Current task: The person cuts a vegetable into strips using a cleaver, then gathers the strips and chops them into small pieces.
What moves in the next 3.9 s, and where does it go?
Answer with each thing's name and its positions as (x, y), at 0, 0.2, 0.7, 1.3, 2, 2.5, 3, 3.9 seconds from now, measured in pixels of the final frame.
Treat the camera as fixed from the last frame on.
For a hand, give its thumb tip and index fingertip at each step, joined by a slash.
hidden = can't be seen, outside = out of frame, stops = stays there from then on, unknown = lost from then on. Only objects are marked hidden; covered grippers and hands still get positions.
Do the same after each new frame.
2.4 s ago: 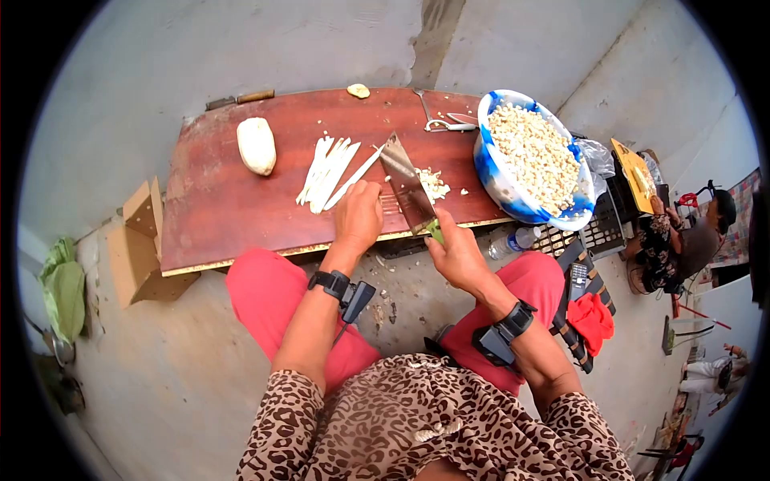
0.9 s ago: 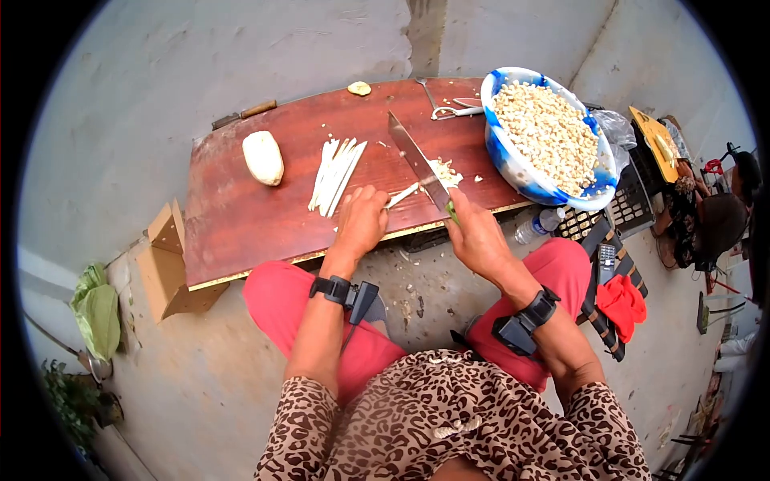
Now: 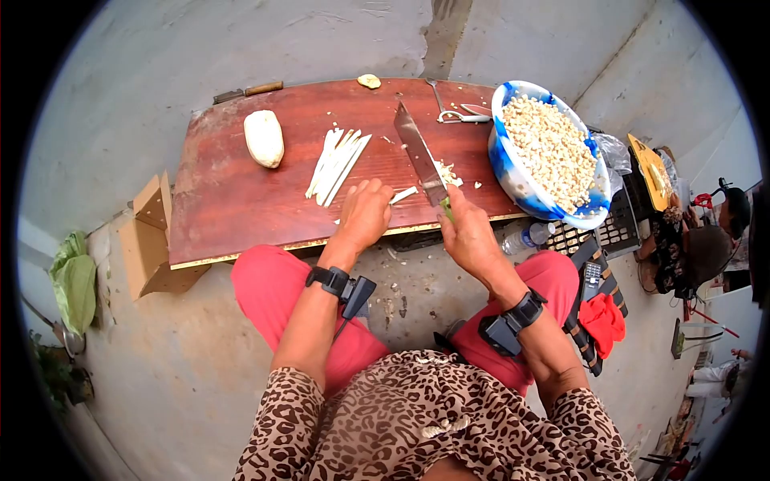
cleaver with green handle: (421, 158) (416, 171) (420, 164) (409, 169) (414, 156) (405, 173) (408, 171) (408, 165)

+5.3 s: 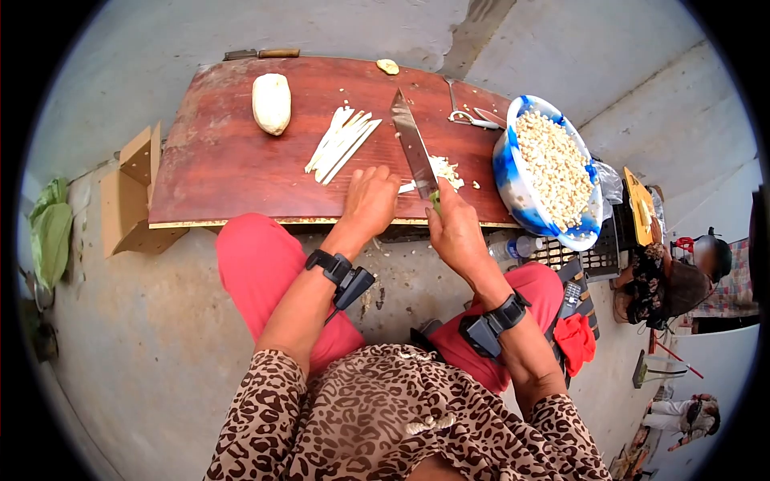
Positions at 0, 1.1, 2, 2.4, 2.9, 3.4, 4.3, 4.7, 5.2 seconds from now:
cleaver with green handle: (414, 148) (407, 156) (403, 154) (402, 153) (398, 151) (401, 153) (507, 182) (479, 182) (461, 198)
left hand: (392, 193)/(393, 189) (391, 191)/(392, 190) (386, 192)/(389, 190) (388, 190)/(391, 189) (385, 191)/(389, 189) (383, 188)/(384, 188) (428, 190)/(416, 155) (445, 197)/(432, 148) (460, 185)/(452, 156)
right hand: (432, 212)/(438, 180) (426, 212)/(431, 186) (422, 210)/(426, 187) (421, 211)/(426, 184) (419, 208)/(423, 183) (417, 210)/(426, 180) (500, 234)/(511, 220) (475, 232)/(485, 219) (440, 239)/(451, 223)

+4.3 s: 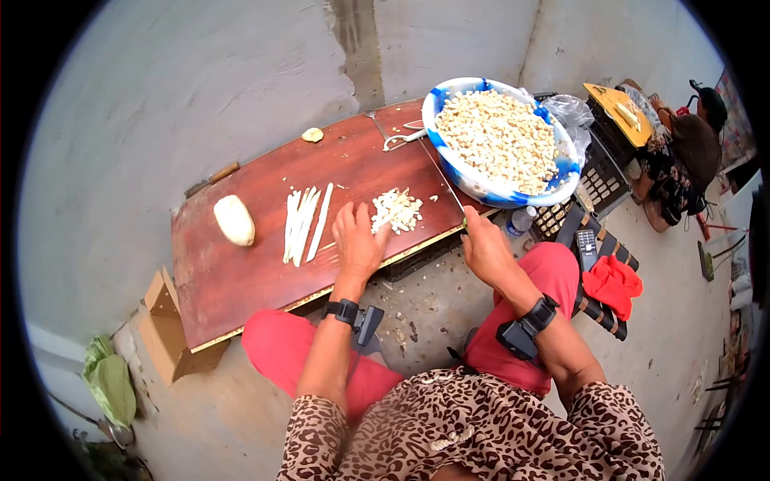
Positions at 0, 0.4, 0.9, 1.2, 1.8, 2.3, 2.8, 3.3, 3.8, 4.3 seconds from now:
cleaver with green handle: (446, 183) (422, 199) (418, 220) (397, 216) (522, 125) (526, 132) (475, 138) (394, 229) (388, 208) (387, 209)
pile of diced vegetable pieces: (397, 210) (400, 207) (400, 203) (384, 197) (495, 117) hidden hidden hidden hidden hidden
pair of pale vegetable strips: (320, 222) (320, 222) (320, 222) (320, 222) (320, 222) (320, 222) (320, 222) (319, 207) (342, 226) (345, 223)
left hand: (388, 227)/(362, 204) (408, 224)/(374, 189) (415, 206)/(396, 184) (397, 197)/(384, 185) (498, 118)/(489, 99) (499, 151)/(497, 130) (359, 190)/(353, 182) (322, 217)/(319, 215) (336, 235)/(328, 232) (325, 222)/(321, 221)
right hand: (466, 234)/(469, 215) (441, 244)/(445, 227) (416, 265)/(422, 245) (393, 258)/(398, 243) (520, 188)/(535, 158) (527, 197)/(539, 170) (490, 213)/(501, 180) (431, 275)/(428, 247) (417, 254)/(413, 226) (417, 255)/(414, 227)

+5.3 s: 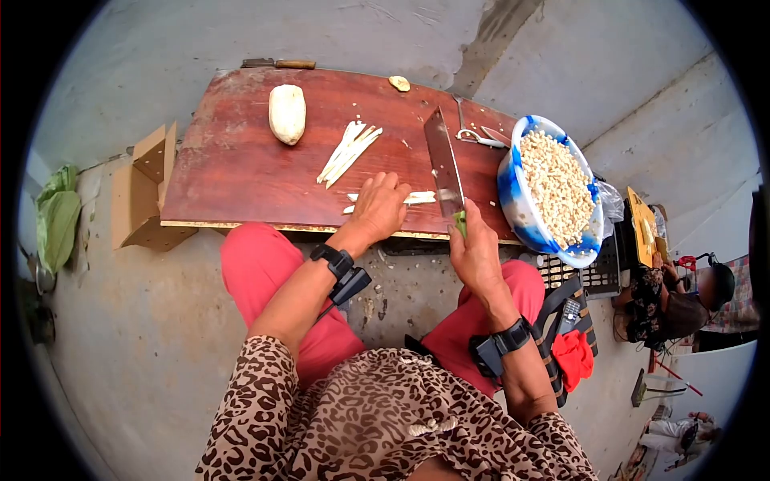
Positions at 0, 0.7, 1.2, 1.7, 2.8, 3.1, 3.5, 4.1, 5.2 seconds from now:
cleaver with green handle: (444, 165) (434, 170) (432, 157) (428, 156) (413, 167) (411, 168) (407, 168) (412, 160) (403, 170)
left hand: (402, 206)/(406, 194) (401, 207)/(405, 195) (402, 206)/(405, 193) (403, 206)/(406, 194) (391, 203)/(395, 198) stops
right hand: (451, 229)/(460, 203) (446, 223)/(452, 197) (443, 216)/(451, 189) (440, 216)/(447, 188) (430, 222)/(435, 192) (427, 222)/(432, 192) (424, 220)/(431, 189) (427, 216)/(432, 186) (423, 227)/(428, 196)

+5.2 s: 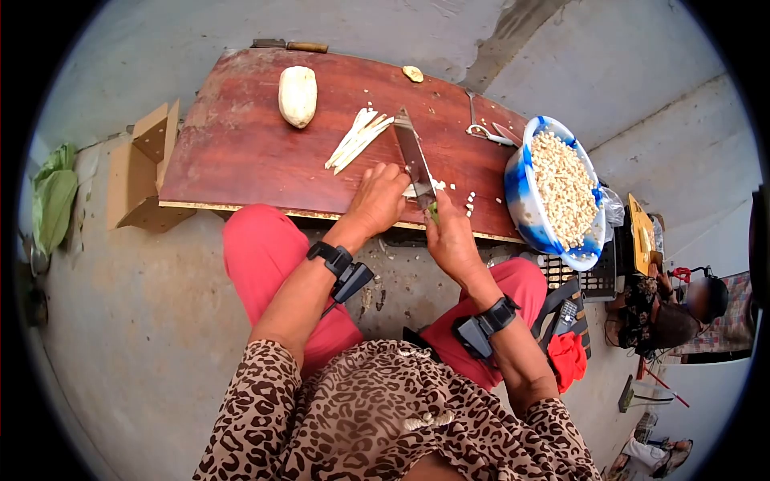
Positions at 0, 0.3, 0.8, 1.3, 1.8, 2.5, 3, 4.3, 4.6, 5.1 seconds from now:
cleaver with green handle: (415, 161) (419, 145) (414, 145) (406, 158) (406, 159) (415, 145) stops
left hand: (401, 198)/(404, 187) (396, 197)/(399, 185) (393, 197)/(396, 186) (393, 198)/(396, 186) (385, 197)/(387, 187) (390, 196)/(393, 183) (397, 195)/(399, 185) (395, 194)/(397, 184) stops
right hand: (432, 220)/(439, 189) (434, 213)/(440, 181) (430, 210)/(437, 178) (423, 218)/(431, 186) (423, 219)/(428, 191) (431, 209)/(438, 179) (426, 208)/(434, 179) (430, 209)/(436, 184) (432, 208)/(439, 180) (422, 206)/(432, 176)

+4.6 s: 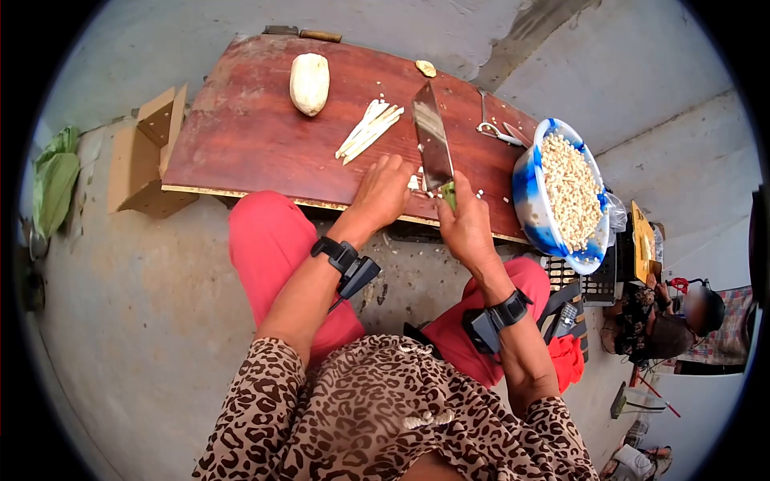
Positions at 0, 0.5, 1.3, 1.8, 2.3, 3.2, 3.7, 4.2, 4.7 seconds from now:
cleaver with green handle: (433, 139) (429, 136) (420, 148) (432, 144) (416, 185) (471, 162) (467, 157) (460, 158) (458, 158)
bunch of pale vegetable strips: (369, 129) (369, 129) (369, 129) (369, 129) (374, 125) (391, 144) (410, 162) (401, 162) (410, 165)
left hand: (403, 187)/(407, 176) (401, 187)/(403, 178) (395, 187)/(397, 181) (395, 186)/(397, 183) (373, 147)/(368, 126) (376, 152)/(375, 139) (400, 174)/(403, 160) (386, 158)/(388, 150) (402, 177)/(400, 164)
right hand: (443, 204)/(451, 176) (433, 200)/(444, 171) (427, 206)/(437, 178) (434, 205)/(446, 178) (426, 247)/(433, 220) (470, 206)/(480, 188) (465, 206)/(476, 184) (460, 209)/(472, 186) (460, 210)/(471, 186)

